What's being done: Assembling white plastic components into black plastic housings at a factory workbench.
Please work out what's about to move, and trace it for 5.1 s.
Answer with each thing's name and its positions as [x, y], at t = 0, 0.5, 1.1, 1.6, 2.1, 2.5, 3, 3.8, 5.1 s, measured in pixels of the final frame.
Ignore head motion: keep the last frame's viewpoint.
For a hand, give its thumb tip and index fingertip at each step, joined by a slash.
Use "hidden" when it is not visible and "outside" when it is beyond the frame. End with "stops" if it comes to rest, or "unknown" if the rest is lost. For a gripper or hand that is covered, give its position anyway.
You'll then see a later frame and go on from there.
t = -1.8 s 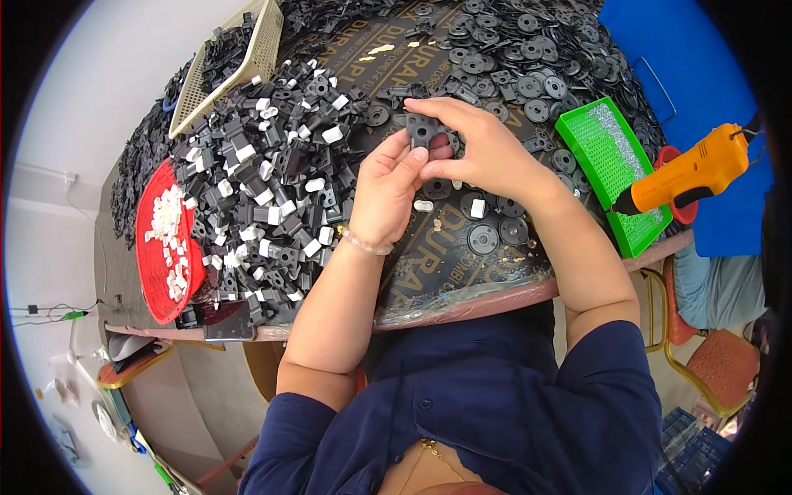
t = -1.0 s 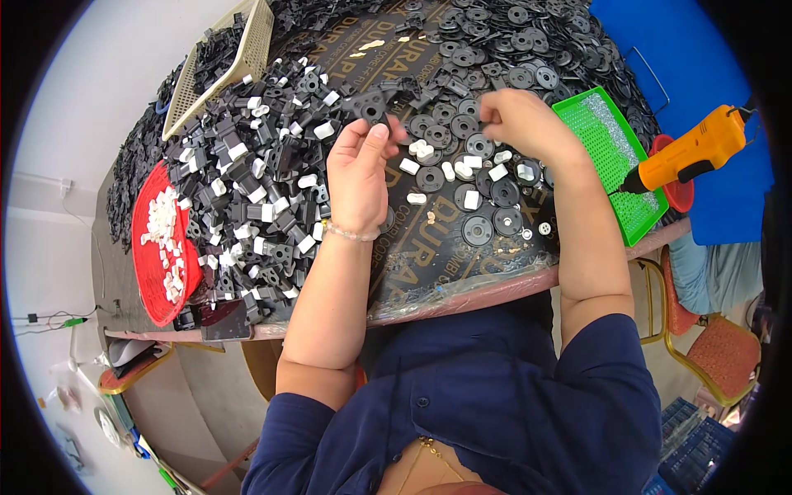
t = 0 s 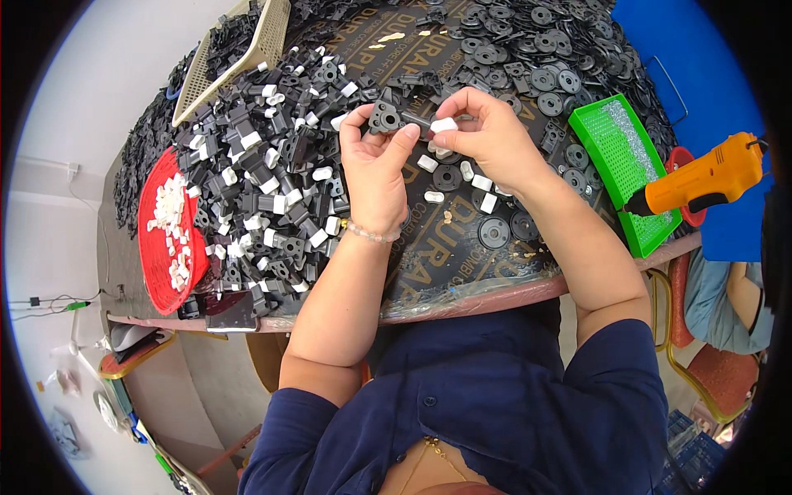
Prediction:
black plastic housing: [395, 120] [393, 124] [401, 109] [197, 70] hidden hidden hidden hidden hidden
white plastic cap: [443, 125] [431, 128] [431, 127] [199, 86] hidden hidden hidden hidden hidden
black plastic housing half: hidden hidden hidden hidden hidden [415, 86] [465, 141] [437, 143] [439, 135]
left hand: [414, 128]/[376, 108] [416, 132]/[376, 116] [409, 116]/[397, 95] [363, 108]/[401, 104] [366, 125]/[376, 116] [376, 116]/[385, 106] [430, 132]/[451, 121] [427, 136]/[426, 106] [447, 149]/[442, 133]
right hand: [437, 141]/[436, 117] [429, 138]/[430, 124] [419, 137]/[419, 97] [178, 107]/[202, 46] [451, 101]/[441, 72] [429, 96]/[410, 76] [547, 136]/[542, 110] [463, 154]/[444, 97] [461, 129]/[450, 112]

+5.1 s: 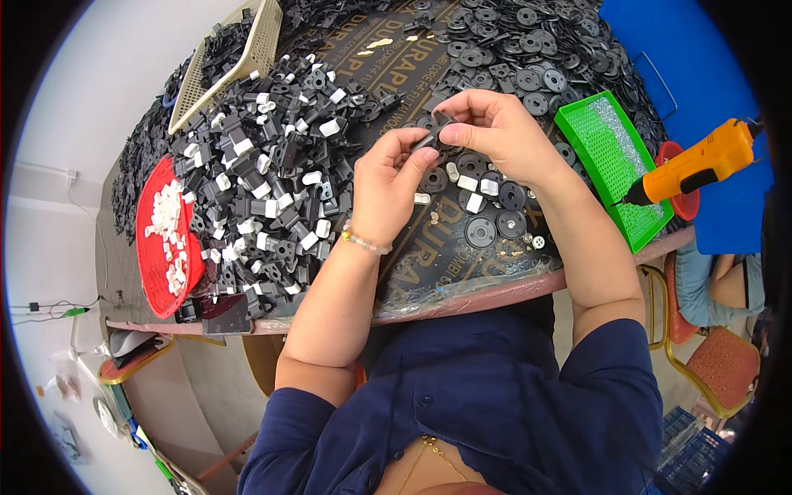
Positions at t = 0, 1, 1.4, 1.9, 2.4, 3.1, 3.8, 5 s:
black plastic housing half: [424, 137] [389, 132] [414, 133] [191, 95] hidden hidden hidden hidden
black plastic housing half: [439, 126] [392, 129] [418, 130] [196, 93] hidden hidden hidden hidden
white plastic cap: hidden [428, 139] [437, 153] [196, 121] hidden hidden hidden hidden
black plastic housing half: hidden hidden hidden hidden hidden [383, 128] [384, 129] [417, 133]
left hand: [432, 151]/[427, 135] [409, 136]/[386, 119] [418, 141]/[419, 117] [369, 127]/[398, 114] [365, 130]/[379, 123] [366, 129]/[379, 115] [378, 130]/[374, 116] [409, 134]/[413, 117]
right hand: [444, 131]/[434, 115] [429, 141]/[427, 129] [423, 162]/[419, 90] [190, 145]/[187, 78] [362, 22]/[352, 1] [440, 105]/[436, 81] [506, 46]/[497, 21] [431, 158]/[420, 107]

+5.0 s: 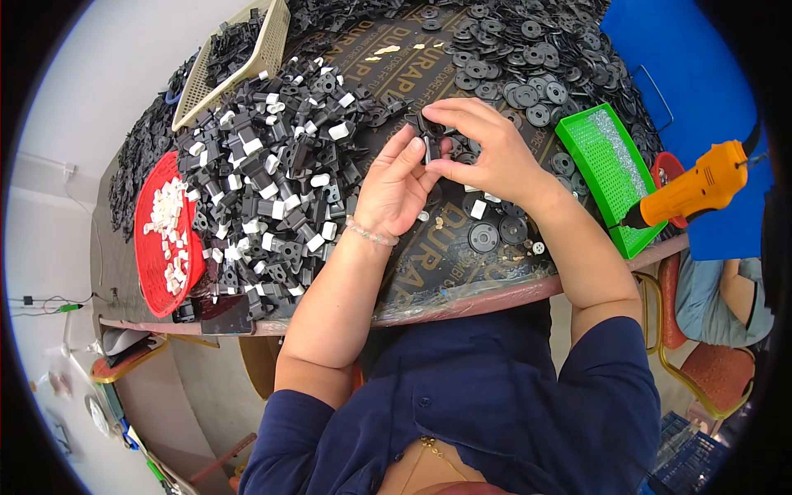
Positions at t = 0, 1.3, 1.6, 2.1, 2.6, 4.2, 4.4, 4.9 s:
black plastic housing half: [424, 140] [392, 119] [388, 128] [396, 136] [384, 123] hidden hidden hidden
black plastic housing half: [433, 135] [394, 117] [392, 126] [399, 134] [390, 122] hidden hidden hidden
white plastic cap: hidden [469, 185] [454, 131] [432, 148] [389, 153] hidden hidden hidden
left hand: [418, 141]/[421, 125] [400, 132]/[398, 125] [401, 141]/[388, 115] [419, 148]/[388, 114] [361, 128]/[402, 115] [370, 130]/[373, 116] [384, 133]/[380, 114] [408, 137]/[406, 116]
right hand: [438, 164]/[430, 115] [476, 189]/[478, 178] [451, 142]/[446, 126] [431, 149]/[428, 139] [383, 173]/[383, 102] [513, 58]/[514, 56] [481, 71]/[484, 64] [465, 125]/[471, 118]

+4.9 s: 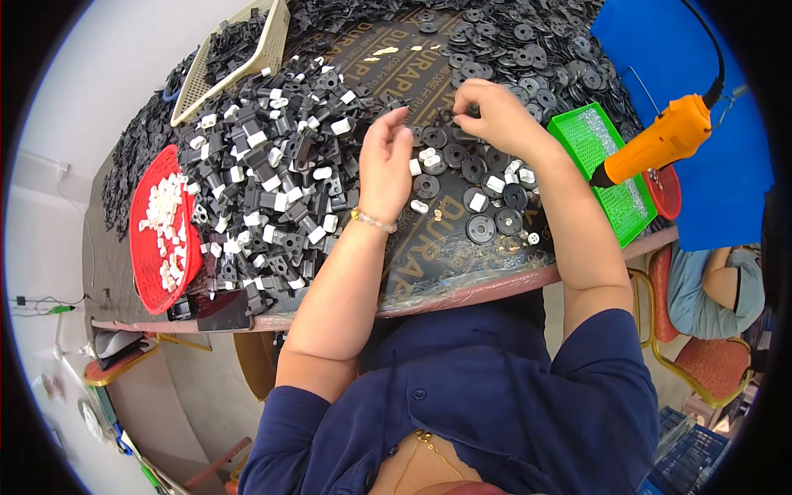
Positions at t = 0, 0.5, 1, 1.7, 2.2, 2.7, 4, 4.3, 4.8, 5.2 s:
black plastic housing half: hidden hidden [428, 123] [406, 136] [418, 139] [419, 129] [423, 133] [373, 111] [390, 126] [391, 129]
black plastic housing half: hidden hidden hidden hidden [440, 126] [427, 120] [436, 127] [376, 109] [392, 124] [393, 126]
white plastic cap: hidden hidden hidden hidden hidden hidden hidden [427, 156] [428, 133] [426, 133]
left hand: [408, 132]/[405, 113] [412, 135]/[414, 117] [408, 131]/[413, 116] [414, 143]/[406, 121] [411, 140]/[412, 120] [409, 136]/[408, 112] [426, 143]/[424, 130] [382, 129]/[371, 111] [404, 132]/[376, 112] [410, 135]/[381, 109]
right hand: [462, 122]/[468, 116] [474, 134]/[479, 131] [453, 129]/[461, 126] [435, 142]/[439, 134] [446, 144]/[438, 102] [437, 149]/[432, 98] [443, 125]/[440, 122] [437, 158]/[421, 148] [429, 133]/[422, 115] [426, 136]/[423, 128]

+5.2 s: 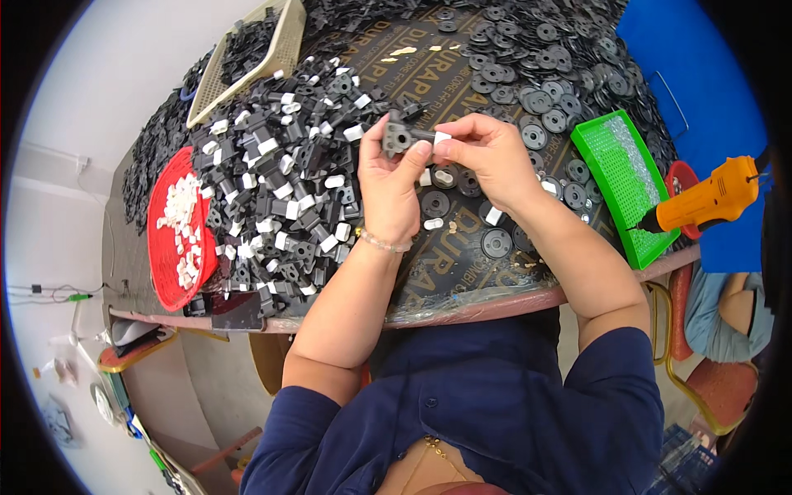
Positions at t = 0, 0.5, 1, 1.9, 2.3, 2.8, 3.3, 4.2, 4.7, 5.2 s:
black plastic housing half: [405, 137] [388, 96] hidden hidden hidden hidden hidden hidden hidden hidden
black plastic housing half: [407, 135] [392, 93] hidden hidden hidden hidden hidden hidden hidden hidden
white plastic cap: [442, 142] [401, 127] hidden hidden hidden hidden hidden hidden hidden hidden
handful of white plastic caps: hidden hidden hidden hidden [343, 106] [569, 154] [553, 155] stops
black plastic housing half: hidden hidden hidden hidden hidden hidden hidden [426, 152] [443, 154] [439, 156]
left hand: [424, 145]/[395, 116] [373, 135]/[365, 122] [178, 168]/[159, 163] [174, 200]/[173, 195] [345, 86]/[352, 73] [563, 153]/[560, 130] [405, 104]/[418, 92] [426, 148]/[421, 133] [445, 160]/[443, 138] [444, 163]/[442, 140]
right hand: [441, 145]/[438, 137] [384, 144]/[379, 76] [290, 137]/[275, 80] [517, 73]/[514, 47] [583, 93]/[583, 71] [589, 112]/[589, 90] [565, 90]/[561, 74] [507, 53]/[511, 45] [393, 18]/outside [325, 22]/[321, 20]

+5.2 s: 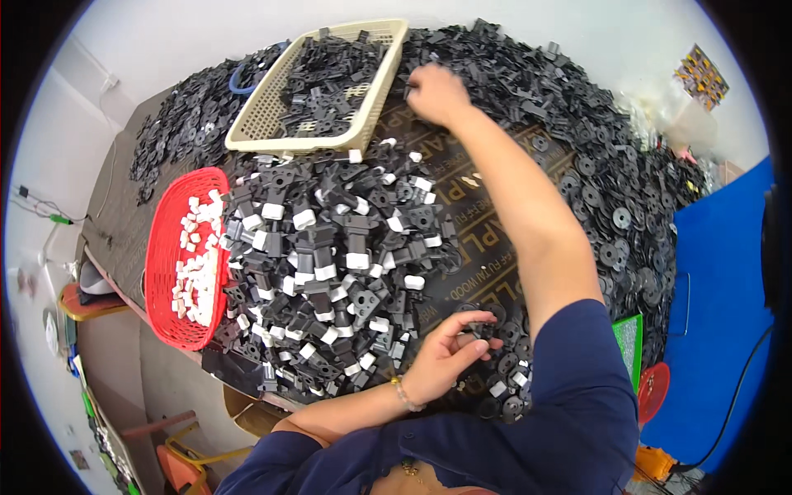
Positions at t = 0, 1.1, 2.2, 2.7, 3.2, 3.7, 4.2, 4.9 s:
black plastic housing half: [480, 333] [483, 323] [465, 307] [477, 320] [486, 324] [499, 338] [494, 320] [463, 316]
handful of black plastic parts: hidden [330, 136] [561, 273] [562, 312] hidden hidden hidden hidden
black plastic housing half: hidden hidden hidden [584, 290] [516, 332] [506, 334] [497, 317] [466, 314]
left hand: [482, 345]/[489, 317] [488, 337]/[491, 307] [466, 311]/[474, 289] [473, 325]/[483, 298] [474, 326]/[482, 305] [491, 353]/[504, 327] [483, 332]/[485, 324] [475, 330]/[462, 300]
right hand: [419, 88]/[415, 82] [338, 146]/[322, 145] [578, 289]/[590, 255] [594, 299]/[600, 279] [505, 342]/[521, 310] [512, 343]/[514, 313] [511, 365]/[528, 352] [489, 340]/[487, 320]

